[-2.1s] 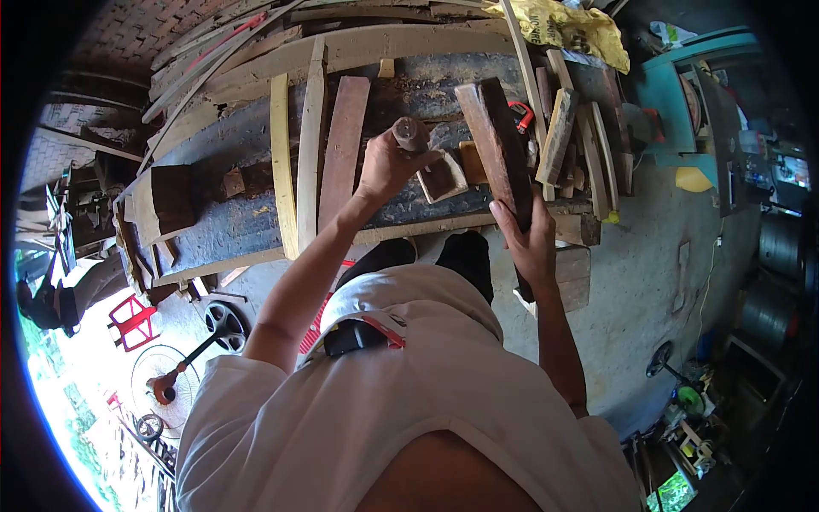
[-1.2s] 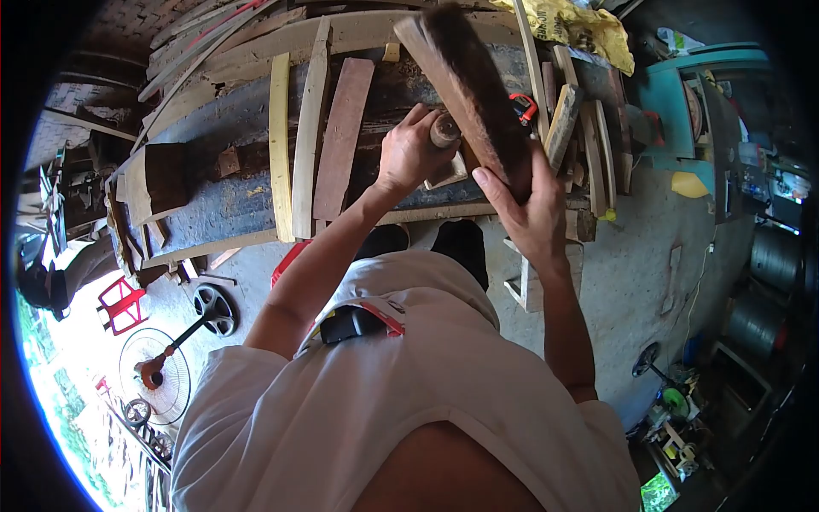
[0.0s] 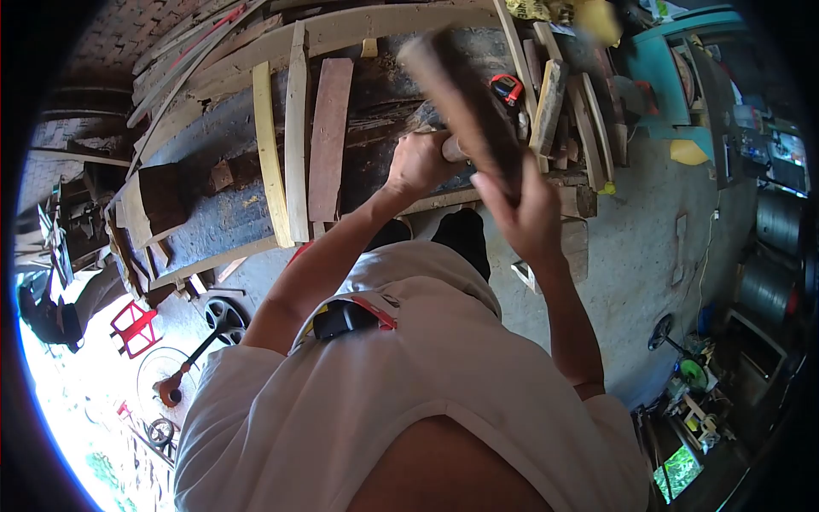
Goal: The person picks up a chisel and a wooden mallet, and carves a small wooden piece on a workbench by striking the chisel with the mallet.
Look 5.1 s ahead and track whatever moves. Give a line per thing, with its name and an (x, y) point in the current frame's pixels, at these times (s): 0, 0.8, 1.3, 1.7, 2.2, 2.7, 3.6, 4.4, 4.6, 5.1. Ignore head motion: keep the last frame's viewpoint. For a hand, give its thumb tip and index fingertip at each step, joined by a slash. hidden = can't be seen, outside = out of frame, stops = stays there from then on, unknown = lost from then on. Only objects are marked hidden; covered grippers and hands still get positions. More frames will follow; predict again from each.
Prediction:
wooden-handled chisel: (450, 150) (421, 138) (377, 134) (316, 165) (296, 206) (274, 212) (322, 169) (384, 171) (382, 169) (392, 154)
dark wooden mallet: (476, 125) (508, 140) (495, 143) (507, 128) (504, 128) (504, 128) (504, 128) (500, 120) (507, 125) (433, 173)
small hollowed pale wooden block: (431, 152) (431, 152) (431, 152) (431, 152) (428, 150) (413, 165) (400, 172) stops
left hand: (464, 160)/(456, 141) (436, 152)/(428, 146) (403, 142)/(398, 138) (338, 152)/(340, 155) (316, 188)/(317, 189) (294, 196)/(296, 194) (350, 162)/(350, 160) (412, 188)/(411, 169) (415, 180)/(408, 167) (456, 191)/(448, 165)
right hand: (485, 177)/(514, 152) (495, 185)/(511, 172) (487, 182)/(509, 172) (505, 156)/(524, 144) (416, 181)/(445, 138) (451, 160)/(426, 162) (456, 181)/(478, 152) (498, 137)/(514, 118) (496, 139)/(517, 124) (459, 215)/(476, 167)

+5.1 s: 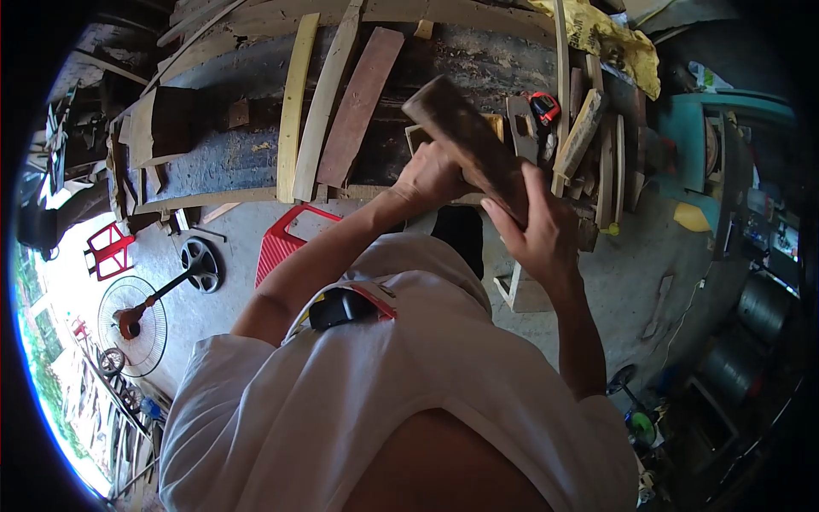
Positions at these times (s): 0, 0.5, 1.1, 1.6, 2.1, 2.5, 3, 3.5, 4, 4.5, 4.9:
wooden-handled chisel: (430, 128) (445, 116) (450, 164) (444, 128) (444, 161) (405, 91) (407, 129) (422, 135) (448, 147) (459, 121) (468, 135)
dark wooden mallet: (476, 154) (526, 165) (479, 156) (518, 172) (474, 156) (532, 180) (523, 185) (522, 144) (472, 139) (542, 127) (503, 126)
left hand: (482, 181)/(481, 154) (453, 141)/(453, 127) (460, 179)/(465, 154) (447, 156)/(451, 140) (454, 172)/(458, 149) (438, 115)/(433, 105) (431, 150)/(434, 132) (446, 152)/(444, 134) (462, 158)/(459, 141) (465, 145)/(457, 127) (467, 153)/(461, 136)
right hand: (490, 201)/(519, 160) (511, 192)/(529, 177) (478, 200)/(506, 174) (505, 200)/(525, 184) (473, 207)/(503, 180) (514, 204)/(531, 193) (507, 206)/(527, 194) (496, 189)/(527, 166) (470, 186)/(507, 162) (506, 180)/(539, 154) (490, 175)/(530, 153)

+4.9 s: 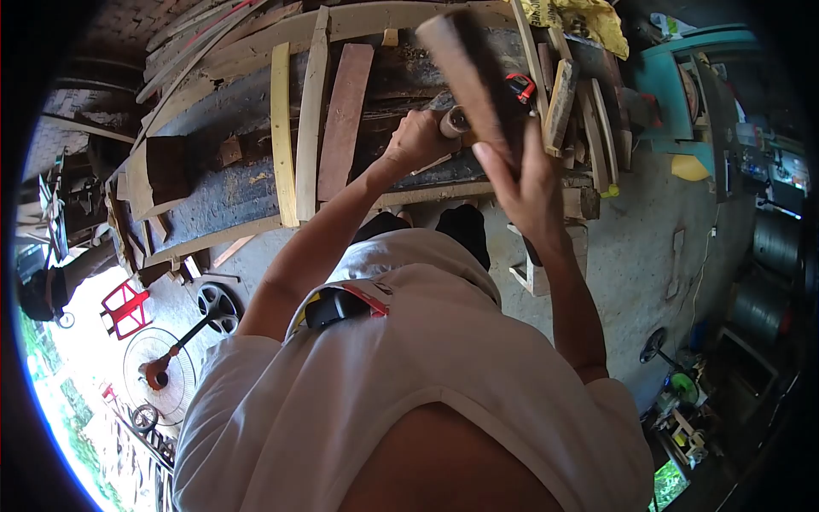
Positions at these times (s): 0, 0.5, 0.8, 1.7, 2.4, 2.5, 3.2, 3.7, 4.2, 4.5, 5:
wooden-handled chisel: (453, 124) (417, 114) (435, 126) (428, 129) (450, 126) (450, 125) (432, 126) (400, 111) (435, 137) (391, 115) (417, 134)
dark wooden mallet: (480, 100) (509, 126) (452, 109) (458, 105) (463, 107) (466, 107) (444, 105) (496, 126) (443, 106) (500, 122) (492, 88)
left hand: (456, 141)/(446, 126) (436, 129)/(431, 118) (449, 135)/(439, 123) (446, 142)/(443, 129) (464, 140)/(452, 121) (463, 139)/(452, 119) (451, 135)/(439, 124) (426, 126)/(423, 117) (453, 144)/(443, 131) (421, 127)/(419, 118) (439, 144)/(435, 131)
right hand: (479, 146)/(511, 121) (502, 150)/(522, 129) (468, 148)/(495, 126) (462, 152)/(493, 127) (472, 148)/(506, 124) (473, 149)/(506, 125) (461, 147)/(490, 121) (490, 155)/(513, 139) (460, 152)/(487, 127) (491, 148)/(510, 135) (481, 149)/(511, 119)

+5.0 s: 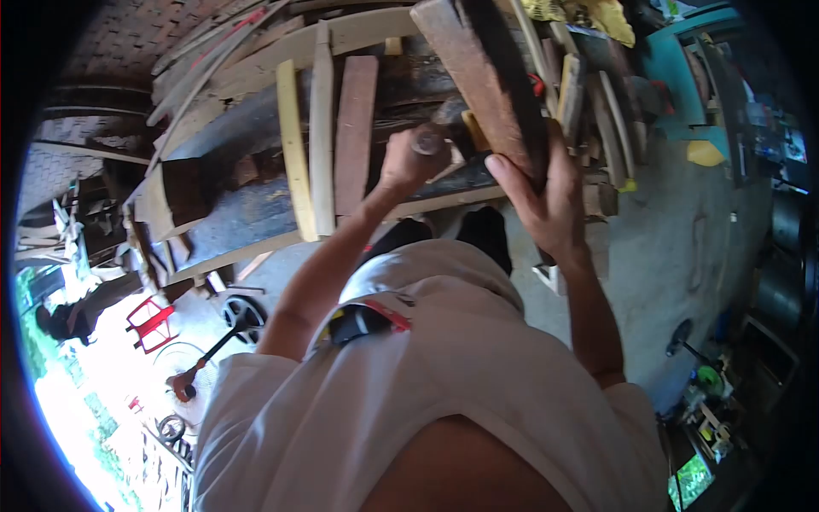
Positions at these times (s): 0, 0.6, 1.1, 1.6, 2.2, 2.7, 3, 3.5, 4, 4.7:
wooden-handled chisel: (427, 143) (418, 135) (436, 135) (420, 128) (409, 121) (443, 141) (414, 121) (441, 132) (416, 128) (441, 145)
dark wooden mallet: (493, 96) (485, 124) (460, 111) (496, 123) (489, 121) (463, 101) (492, 123) (487, 102) (503, 133) (458, 114)
left hand: (450, 152)/(445, 139) (441, 144)/(439, 131) (450, 141)/(440, 133) (445, 139)/(440, 130) (437, 134)/(435, 122) (454, 150)/(451, 136) (443, 134)/(435, 124) (458, 144)/(452, 136) (444, 143)/(442, 134) (463, 156)/(450, 141)
right hand: (487, 160)/(516, 126) (486, 165)/(509, 140) (469, 158)/(498, 136) (498, 164)/(523, 141) (488, 160)/(515, 137) (474, 163)/(504, 132) (488, 162)/(515, 141) (487, 160)/(516, 134) (502, 171)/(523, 148) (468, 167)/(498, 134)

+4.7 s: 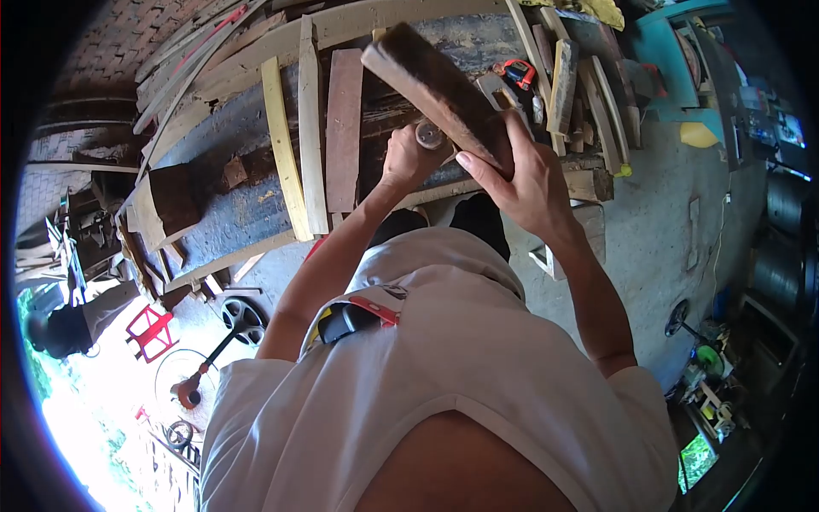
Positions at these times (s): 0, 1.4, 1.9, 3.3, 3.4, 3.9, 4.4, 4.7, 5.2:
wooden-handled chisel: (430, 136) (416, 118) (401, 108) (385, 137) (389, 134) (411, 123) (392, 123) (417, 125) (414, 122)
dark wooden mallet: (445, 105) (490, 106) (482, 114) (496, 136) (496, 135) (432, 72) (498, 127) (506, 144) (505, 142)
left hand: (453, 146)/(439, 132) (438, 125)/(429, 115) (432, 127)/(424, 117) (408, 152)/(410, 130) (408, 148)/(410, 127) (423, 136)/(418, 118) (413, 145)/(411, 126) (442, 146)/(436, 128) (436, 148)/(442, 129)
right hand: (459, 160)/(488, 124) (489, 150)/(513, 118) (483, 151)/(509, 121) (492, 171)/(516, 144) (492, 171)/(516, 143) (451, 149)/(481, 109) (494, 158)/(516, 135) (500, 177)/(522, 156) (501, 176)/(522, 153)

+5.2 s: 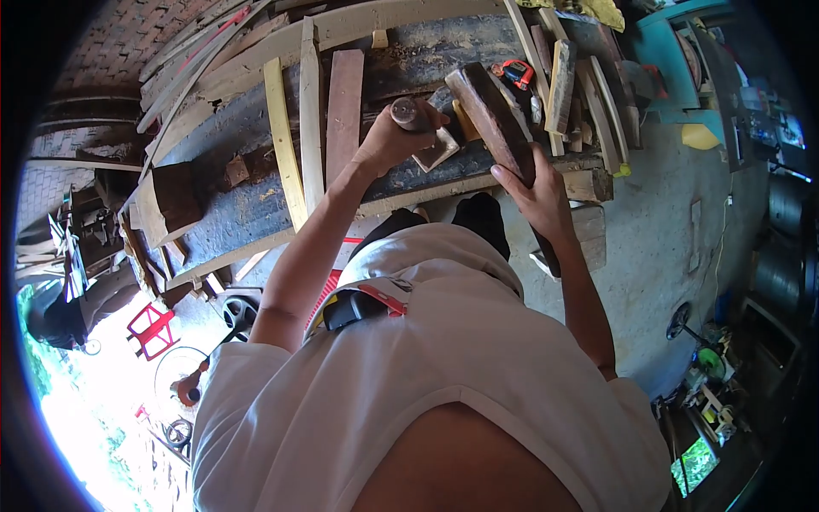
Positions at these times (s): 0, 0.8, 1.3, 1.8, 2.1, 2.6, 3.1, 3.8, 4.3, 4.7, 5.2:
wooden-handled chisel: (411, 116) (453, 150) (419, 122) (430, 155) (403, 103) (441, 128) (418, 116) (397, 113) (442, 139) (444, 155) (397, 108)
dark wooden mallet: (500, 134) (469, 114) (499, 134) (447, 141) (512, 125) (500, 92) (498, 132) (502, 138) (492, 115) (455, 132) (492, 144)
left hand: (432, 141)/(438, 123) (463, 175)/(474, 138) (436, 153)/(441, 145) (444, 179)/(451, 154) (431, 132)/(427, 120) (454, 152)/(449, 135) (443, 138)/(439, 129) (428, 125)/(422, 116) (457, 154)/(451, 138) (457, 159)/(453, 145) (425, 123)/(420, 116)
right hand: (495, 167)/(517, 146) (471, 172)/(503, 140) (495, 169)/(516, 145) (466, 185)/(491, 154) (502, 159)/(522, 138) (486, 168)/(515, 130) (497, 169)/(522, 135) (495, 174)/(518, 148) (481, 181)/(510, 145) (465, 183)/(495, 149) (489, 180)/(514, 158)

